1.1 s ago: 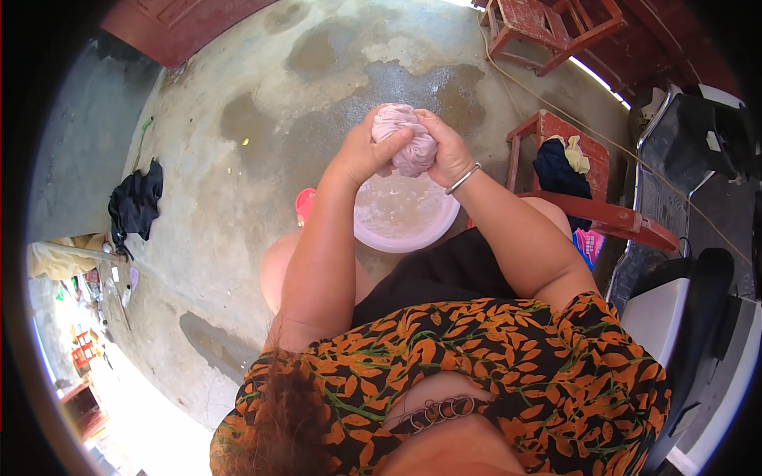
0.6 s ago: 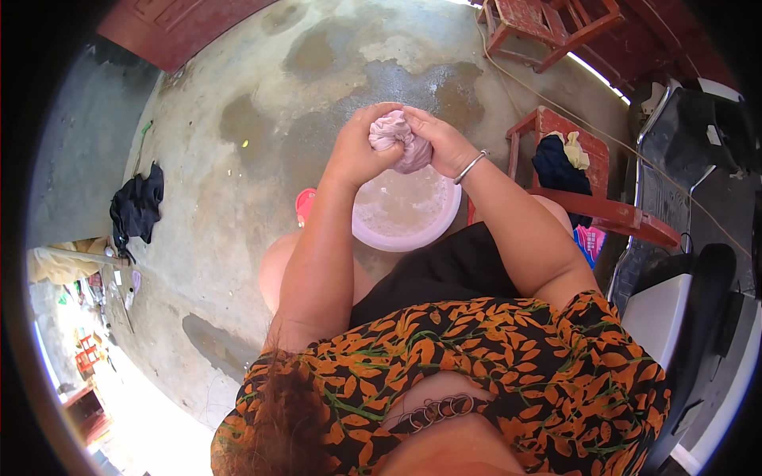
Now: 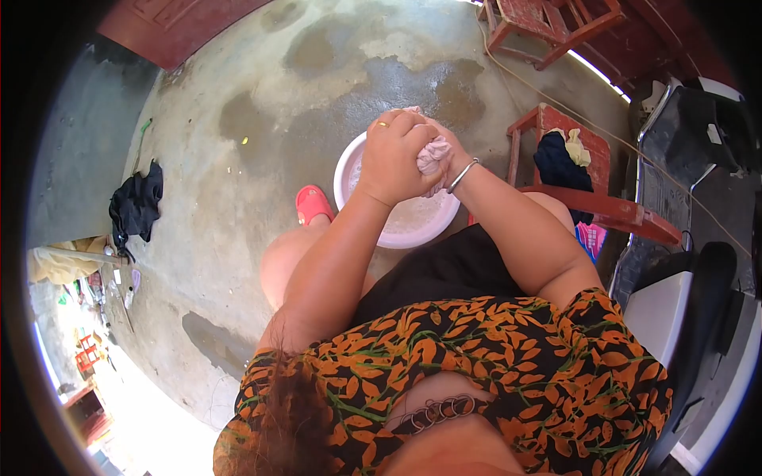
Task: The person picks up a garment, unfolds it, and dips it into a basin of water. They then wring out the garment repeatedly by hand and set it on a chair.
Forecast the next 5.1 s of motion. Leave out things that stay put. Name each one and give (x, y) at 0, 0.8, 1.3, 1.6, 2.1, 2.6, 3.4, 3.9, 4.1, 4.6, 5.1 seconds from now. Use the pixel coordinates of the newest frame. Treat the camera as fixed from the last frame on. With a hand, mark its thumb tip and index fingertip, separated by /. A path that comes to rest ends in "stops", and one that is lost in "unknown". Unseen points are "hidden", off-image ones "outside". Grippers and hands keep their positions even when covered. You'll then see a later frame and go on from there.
light pink garment: (429, 149) (413, 135) (412, 135) (410, 135) (407, 127) (409, 128) (411, 130) (410, 133) (410, 135) (406, 140) (416, 137)
left hand: (443, 159)/(437, 139) (424, 133)/(412, 123) (422, 131)/(409, 117) (423, 132)/(410, 120) (414, 126)/(385, 91) (409, 130)/(385, 98) (395, 123)/(394, 105) (395, 120)/(392, 107) (396, 120)/(392, 108) (394, 113)/(392, 101) (402, 112)/(394, 95)
right hand: (417, 112)/(398, 120) (387, 149)/(384, 137) (388, 163)/(387, 142) (404, 118)/(392, 120) (423, 100)/(410, 104) (421, 99)/(409, 102) (417, 101)/(408, 104) (412, 106)/(403, 106) (411, 106)/(401, 106) (411, 111)/(399, 115) (418, 115)/(411, 106)

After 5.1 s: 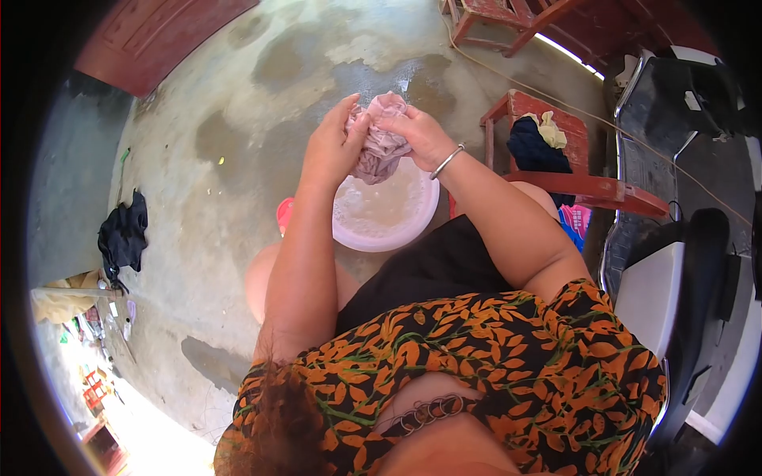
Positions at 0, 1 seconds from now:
light pink garment: (381, 139) (524, 82)
left hand: (364, 116)/(355, 99) (384, 153)/(374, 141)
right hand: (379, 117)/(373, 109) (537, 59)/(540, 57)

